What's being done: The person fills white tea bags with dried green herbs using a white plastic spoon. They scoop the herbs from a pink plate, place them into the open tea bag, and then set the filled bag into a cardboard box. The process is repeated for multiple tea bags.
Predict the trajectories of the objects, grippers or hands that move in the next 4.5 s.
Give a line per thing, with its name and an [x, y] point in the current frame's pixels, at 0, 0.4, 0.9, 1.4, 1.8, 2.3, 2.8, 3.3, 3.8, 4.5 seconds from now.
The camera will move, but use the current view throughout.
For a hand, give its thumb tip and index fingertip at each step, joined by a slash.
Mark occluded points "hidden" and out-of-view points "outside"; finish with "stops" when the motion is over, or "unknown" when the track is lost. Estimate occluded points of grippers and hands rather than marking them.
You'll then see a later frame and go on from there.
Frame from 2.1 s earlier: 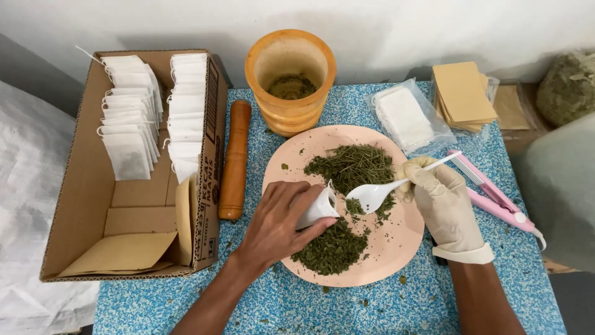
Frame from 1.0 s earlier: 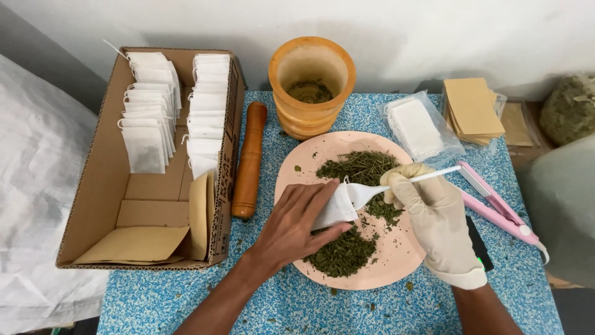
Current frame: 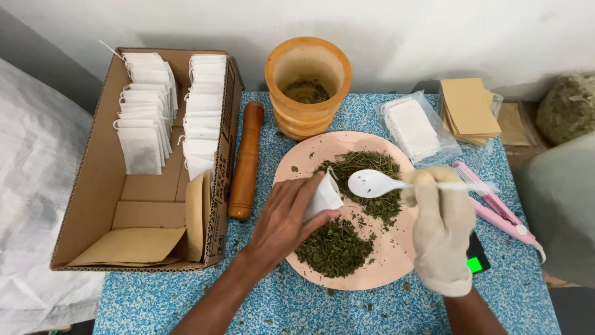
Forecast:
white tea bag: [322, 196] [320, 194] [325, 199] [325, 202] [325, 205] [331, 211] [328, 206] stops
white plastic spoon: [409, 185] [378, 193] [378, 209] [382, 205] [400, 192] [392, 189] [385, 224] [398, 203] [395, 217] [386, 221]
left hand: [335, 220]/[320, 176] [331, 211]/[320, 173] [334, 217]/[327, 179] [334, 219]/[329, 180] [331, 225]/[330, 186] [339, 231]/[337, 189] [340, 230]/[329, 185] [335, 223]/[327, 182] [335, 224]/[331, 190] [334, 223]/[338, 189]
right hand: [424, 176]/[406, 180] [383, 182]/[374, 191] [379, 196]/[372, 205] [386, 187]/[378, 202] [410, 174]/[399, 184] [404, 176]/[389, 186] [378, 222]/[374, 214] [401, 191]/[393, 209] [393, 198]/[387, 215] [388, 199]/[379, 220]

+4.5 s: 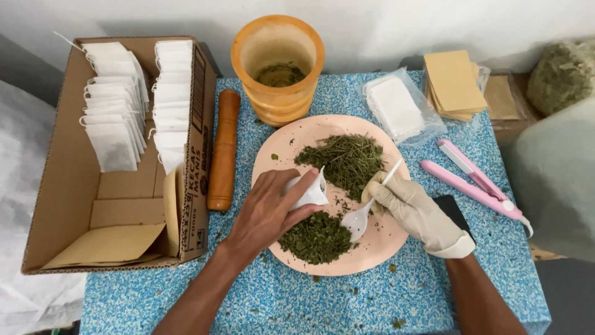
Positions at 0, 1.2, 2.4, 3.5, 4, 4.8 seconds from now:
white plastic spoon: [370, 203] [371, 204] [387, 178] [385, 174] [383, 178] [371, 176]
left hand: [318, 208]/[318, 173] [317, 211]/[313, 172] [326, 219]/[315, 176] [314, 208]/[300, 168] [319, 216]/[311, 177] [313, 211]/[304, 171]
right hand: [370, 181]/[363, 203] [375, 183]/[367, 205] [399, 172]/[382, 177] [400, 167]/[381, 168] [401, 166]/[383, 175] [379, 168]/[363, 171]

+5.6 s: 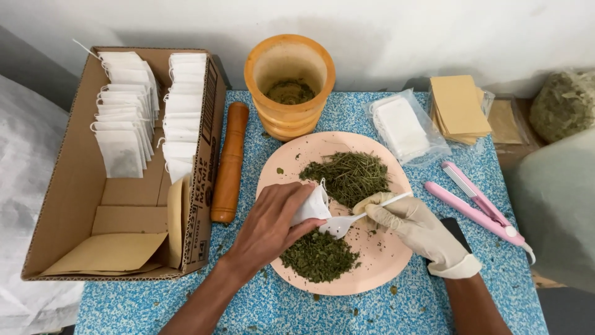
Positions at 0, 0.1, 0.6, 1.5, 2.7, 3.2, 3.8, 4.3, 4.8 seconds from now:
white tea bag: [311, 205] [312, 205] [313, 204] [321, 212] [309, 204] [303, 197] [301, 195] [309, 206] [314, 206]
white plastic spoon: [363, 215] [363, 212] [365, 211] [385, 193] [387, 212] [349, 210] [362, 206] [391, 192] [372, 203]
left hand: [319, 225]/[314, 185] [319, 225]/[315, 186] [320, 224]/[315, 184] [329, 230]/[323, 188] [322, 224]/[311, 180] [313, 213]/[305, 174] [312, 216]/[303, 174] [321, 226]/[314, 185] [326, 228]/[317, 186]
right hand: [369, 208]/[354, 213] [368, 204]/[355, 212] [371, 200]/[358, 211] [402, 183]/[382, 190] [399, 210]/[382, 203] [354, 215]/[337, 208] [370, 201]/[354, 204] [406, 185]/[391, 190] [376, 206]/[362, 197]

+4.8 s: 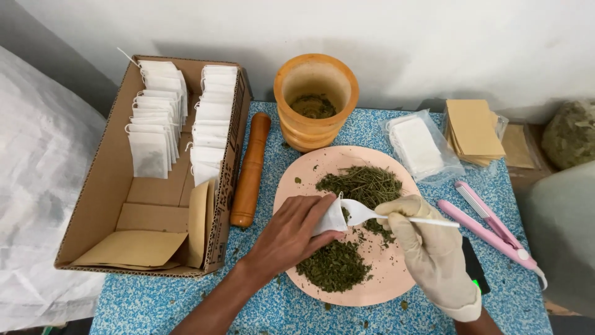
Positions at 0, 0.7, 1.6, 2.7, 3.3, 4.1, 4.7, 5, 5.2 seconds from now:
white tea bag: [330, 217] [324, 213] [318, 210] [333, 213] [342, 221] [337, 220] [314, 212] [305, 205] [312, 206]
white plastic spoon: [390, 217] [391, 232] [367, 249] [360, 250] stops
left hand: [341, 239]/[334, 197] [338, 232]/[328, 190] [332, 226]/[320, 190] [320, 213]/[328, 204] [329, 216]/[330, 212] [337, 227]/[327, 223] [340, 229]/[333, 196] [325, 213]/[319, 189] [335, 227]/[318, 186]
right hand: [393, 221]/[379, 211] [396, 246]/[392, 230] [380, 271]/[373, 247] [354, 211]/[350, 204] [345, 223]/[348, 198] [334, 236]/[327, 219] [323, 239]/[322, 214] [361, 248]/[361, 241] [358, 253]/[362, 255]

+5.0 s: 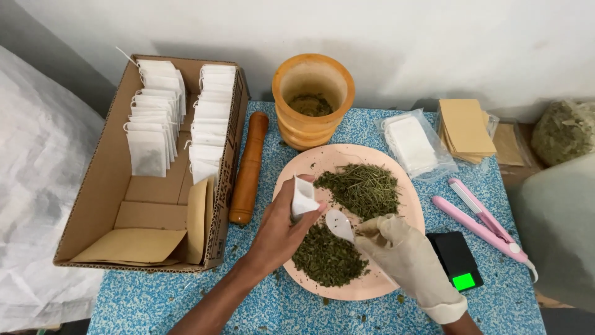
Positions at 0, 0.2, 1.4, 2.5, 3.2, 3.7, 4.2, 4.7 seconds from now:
white tea bag: [303, 199] [310, 201] [324, 218] [331, 225] [328, 231] [332, 225] [326, 225] [323, 231]
white plastic spoon: [361, 248] [360, 246] [372, 217] [371, 224] [366, 233] [372, 229] [366, 232] [362, 237]
left hand: [323, 207]/[317, 184] [332, 220]/[315, 182] [337, 265]/[336, 197] [323, 221]/[326, 189] [325, 224]/[331, 201] [321, 219]/[328, 196] [320, 221]/[322, 193] [318, 224]/[324, 197]
right hand: [358, 242]/[358, 236] [355, 247]/[359, 249] [367, 227]/[362, 213] [370, 237]/[363, 219] [362, 246]/[354, 226] [365, 238]/[360, 221] [360, 243]/[352, 228] [357, 246]/[349, 232]

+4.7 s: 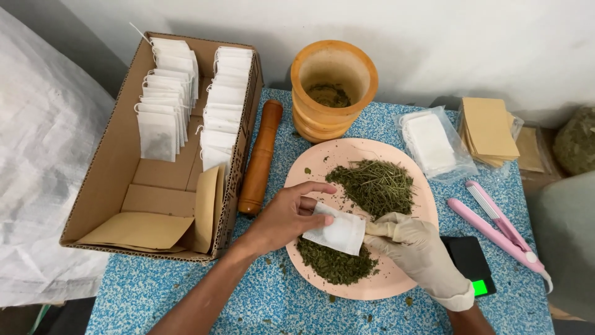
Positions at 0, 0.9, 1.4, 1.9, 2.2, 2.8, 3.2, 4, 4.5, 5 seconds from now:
white tea bag: [335, 228] [325, 225] [331, 228] [326, 225] [331, 228] [326, 224] [326, 226] [321, 210] [346, 210] [357, 190]
white plastic spoon: [374, 236] [376, 239] [381, 236] [383, 237] [373, 236] [382, 235] [383, 237] [383, 227] [383, 235] [383, 235]
left hand: [331, 221]/[337, 192] [326, 213]/[331, 189] [327, 219]/[333, 193] [326, 215]/[330, 191] [333, 226]/[337, 200] [329, 221]/[334, 198] [332, 221]/[336, 200] [329, 208]/[329, 192] [337, 205]/[341, 197] [348, 204]/[346, 201]
right hand: [367, 244]/[360, 230] [369, 250]/[361, 235] [374, 250]/[366, 234] [378, 247]/[370, 239] [366, 248]/[358, 235] [372, 248]/[364, 234] [375, 249]/[366, 234] [374, 236]/[368, 225] [367, 214]/[365, 207] [364, 200]/[361, 196]

